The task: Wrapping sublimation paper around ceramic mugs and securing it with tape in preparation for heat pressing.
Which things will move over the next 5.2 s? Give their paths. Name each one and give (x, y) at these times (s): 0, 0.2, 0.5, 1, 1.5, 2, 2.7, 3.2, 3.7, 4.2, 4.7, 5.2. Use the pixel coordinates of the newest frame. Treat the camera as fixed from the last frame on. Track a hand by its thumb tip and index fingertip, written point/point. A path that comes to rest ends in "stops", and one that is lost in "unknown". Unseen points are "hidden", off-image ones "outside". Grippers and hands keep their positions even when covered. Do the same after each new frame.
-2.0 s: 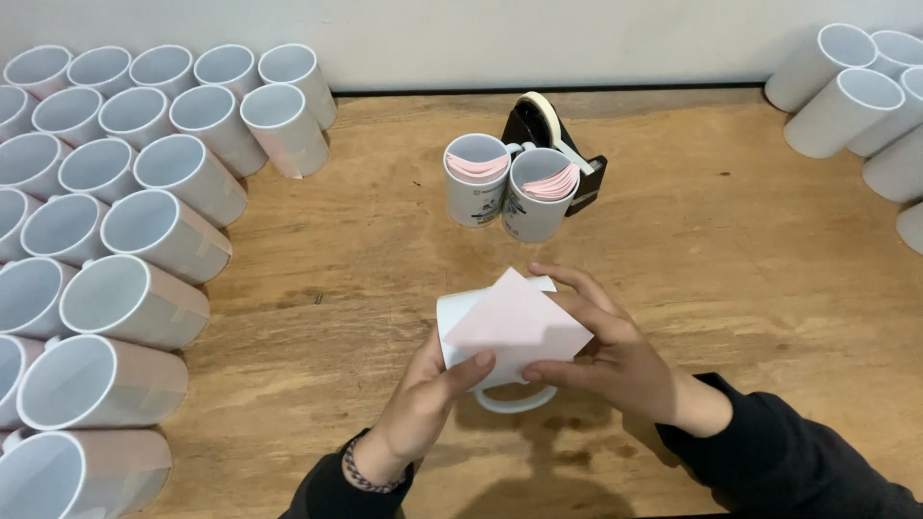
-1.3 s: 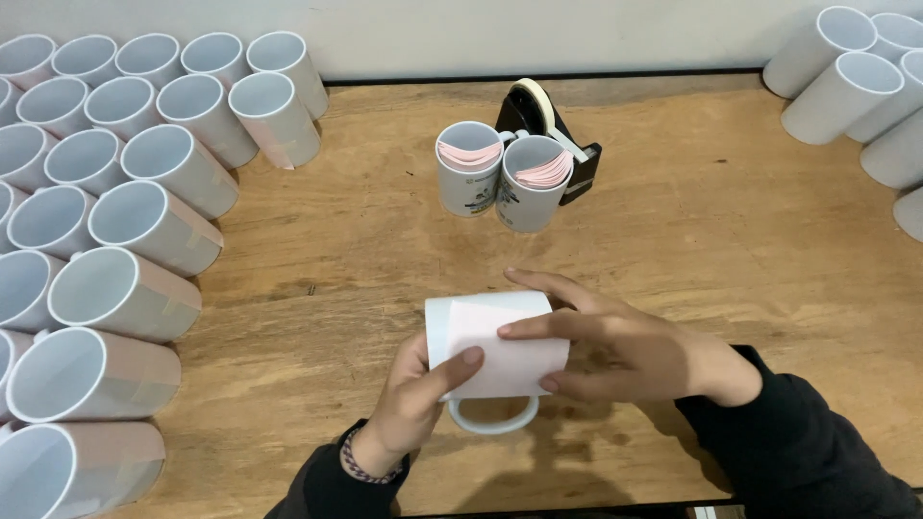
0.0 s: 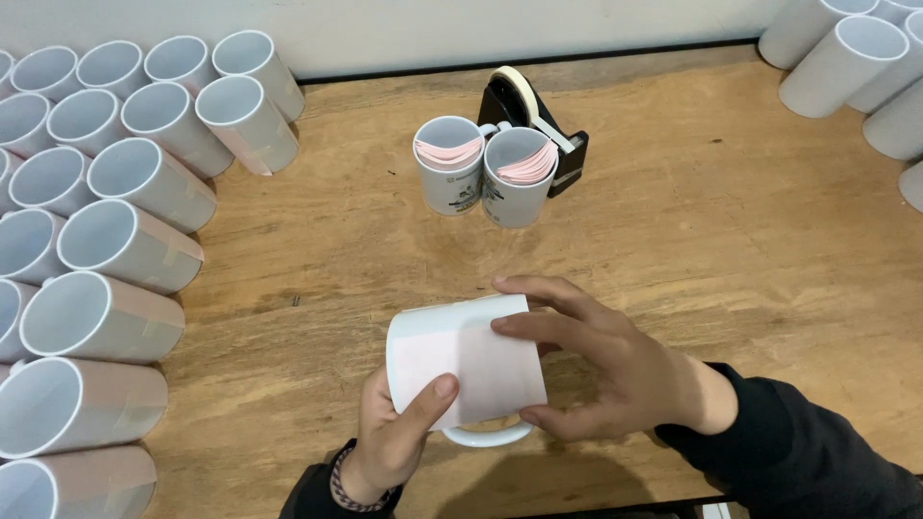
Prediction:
short strip of tape: hidden hidden hidden hidden hidden hidden hidden hidden hidden (583, 152) (578, 163) (591, 301)
left hand: (446, 382)/(461, 356) (448, 388)/(457, 352) (448, 388)/(459, 361) (448, 388)/(459, 379) (447, 387)/(458, 392) (449, 383)/(446, 405) (446, 376)/(463, 369) (445, 379)/(465, 364) (442, 374)/(463, 358) (447, 376)/(471, 352) (449, 378)/(471, 373) (461, 391)/(483, 364)
right hand: (523, 416)/(497, 330) (525, 416)/(504, 328) (526, 418)/(501, 331) (525, 420)/(503, 334) (526, 418)/(505, 336) (526, 412)/(501, 330) (524, 416)/(497, 319) (594, 239)/(565, 195) (567, 132)/(568, 142) (581, 143)/(582, 150) (582, 163)/(585, 172) (590, 300)/(589, 305)

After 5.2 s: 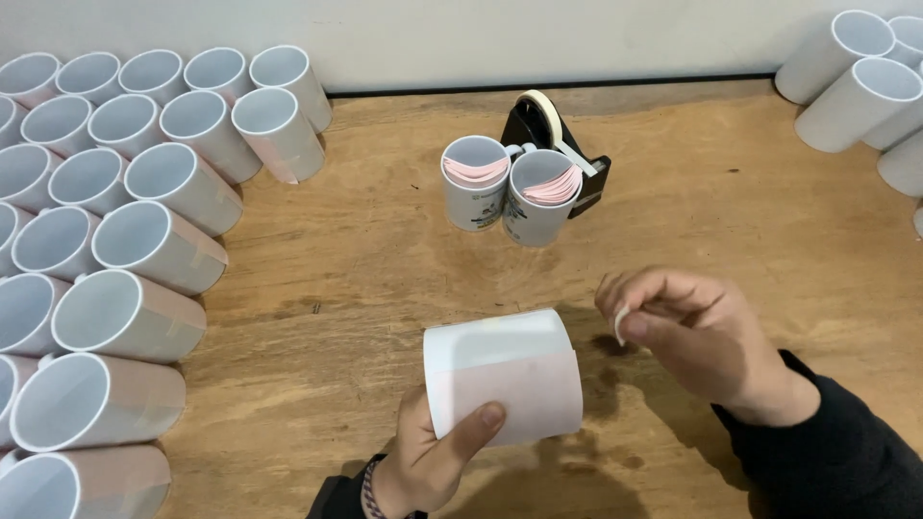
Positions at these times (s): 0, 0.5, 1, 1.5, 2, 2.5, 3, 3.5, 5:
white ceramic mug: (500, 378) (501, 384) (511, 399) (505, 413) (501, 416) (530, 410) (523, 407) (525, 402) (515, 367)
pink sublimation paper sheet: (509, 399) (509, 411) (519, 423) (521, 441) (534, 461) (535, 438) (521, 444) (517, 439) (518, 364)
short strip of tape: (622, 324) (528, 377) (541, 381) hidden hidden hidden (542, 413) (529, 405) (510, 319)
left hand: (492, 408)/(512, 382) (503, 422)/(523, 375) (512, 433)/(530, 403) (529, 444)/(515, 464) (529, 446)/(507, 463) (532, 455)/(540, 442) (521, 456)/(541, 439) (527, 455)/(539, 431) (513, 400)/(515, 355)
right hand: (620, 324)/(620, 328) (545, 390)/(583, 280) (561, 345)/(571, 331) (586, 413)/(546, 438) (589, 398)/(553, 430) (538, 421)/(551, 363) (569, 428)/(561, 410) (555, 418)/(536, 408) (550, 423)/(557, 340)

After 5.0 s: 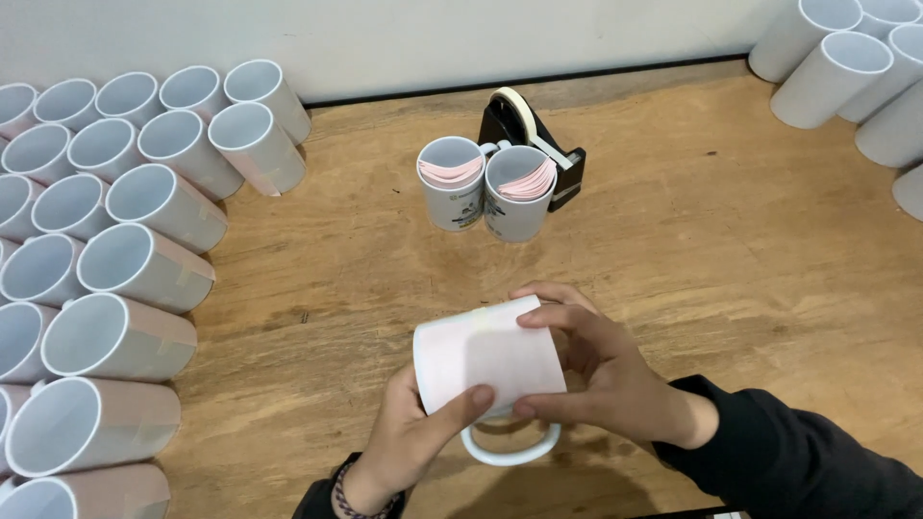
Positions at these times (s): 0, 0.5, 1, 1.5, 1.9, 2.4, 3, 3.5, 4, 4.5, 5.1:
white ceramic mug: (487, 359) (492, 346) (492, 362) (492, 359) (488, 354) (494, 359) (496, 368) (457, 331) (448, 330) (449, 328) (439, 324)
pink sublimation paper sheet: (490, 356) (495, 341) (496, 365) (498, 364) (493, 357) (498, 366) (500, 379) (457, 322) (448, 321) (450, 320) (438, 314)
short strip of tape: (480, 313) (489, 295) (493, 312) (494, 311) (490, 306) (496, 314) (497, 328) hidden hidden hidden hidden
short strip of tape: hidden hidden hidden hidden hidden hidden hidden hidden hidden (573, 171) (570, 190)
left hand: (486, 391)/(490, 348) (469, 391)/(476, 367) (468, 416)/(460, 414) (468, 415)/(457, 415) (464, 406)/(459, 411) (470, 423)/(456, 420) (473, 428)/(455, 435) (435, 370)/(441, 365) (429, 365)/(436, 347) (431, 367)/(439, 363) (419, 362)/(431, 349)
right hand: (524, 411)/(524, 330) (541, 365)/(533, 304) (544, 415)/(551, 319) (552, 416)/(551, 311) (547, 413)/(546, 304) (568, 416)/(557, 312) (564, 423)/(563, 324) (601, 155)/(588, 142) (562, 148)/(565, 160) (573, 162)/(571, 168) (574, 186)/(577, 195)

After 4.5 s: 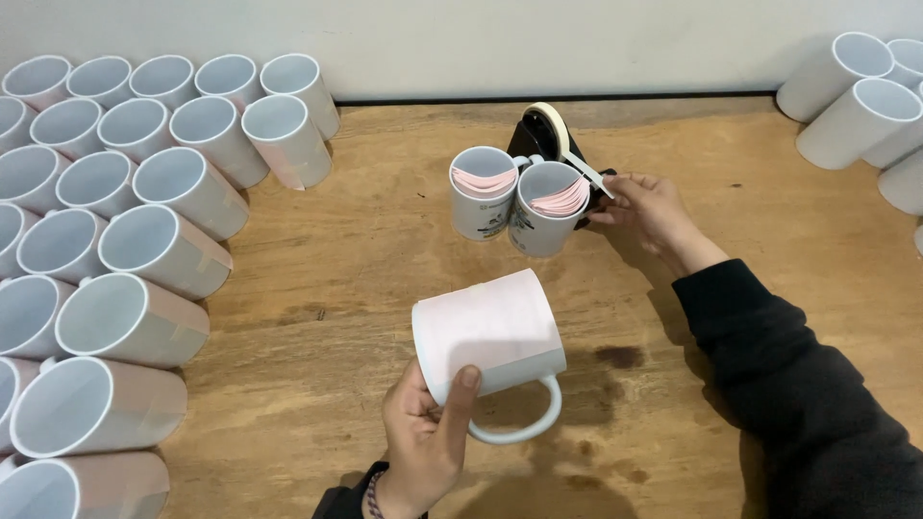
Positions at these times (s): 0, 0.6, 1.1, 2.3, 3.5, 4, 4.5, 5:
white ceramic mug: (487, 337) (478, 332) (471, 336) (482, 347) (497, 374) (512, 396) (515, 374) (529, 413)
pink sublimation paper sheet: (489, 329) (478, 322) (474, 330) (488, 349) (502, 380) (514, 417) (510, 417) (532, 480)
short strip of tape: hidden hidden (450, 286) (471, 300) (501, 327) (517, 375) (513, 407) hidden
short strip of tape: (604, 190) (599, 208) (533, 364) (511, 389) hidden hidden hidden hidden
left hand: (470, 376)/(473, 372) (458, 369)/(466, 357) (469, 384)/(477, 365) (492, 404)/(483, 376) (478, 426)/(476, 405) (512, 458)/(482, 451) (513, 423)/(485, 367) (532, 485)/(500, 456)
right hand: (605, 181)/(603, 187) (604, 205)/(606, 214) (539, 385)/(536, 388) (517, 380)/(564, 398) (530, 453)/(549, 304) (567, 485)/(570, 340) (569, 439)/(566, 406) (575, 493)/(519, 337)

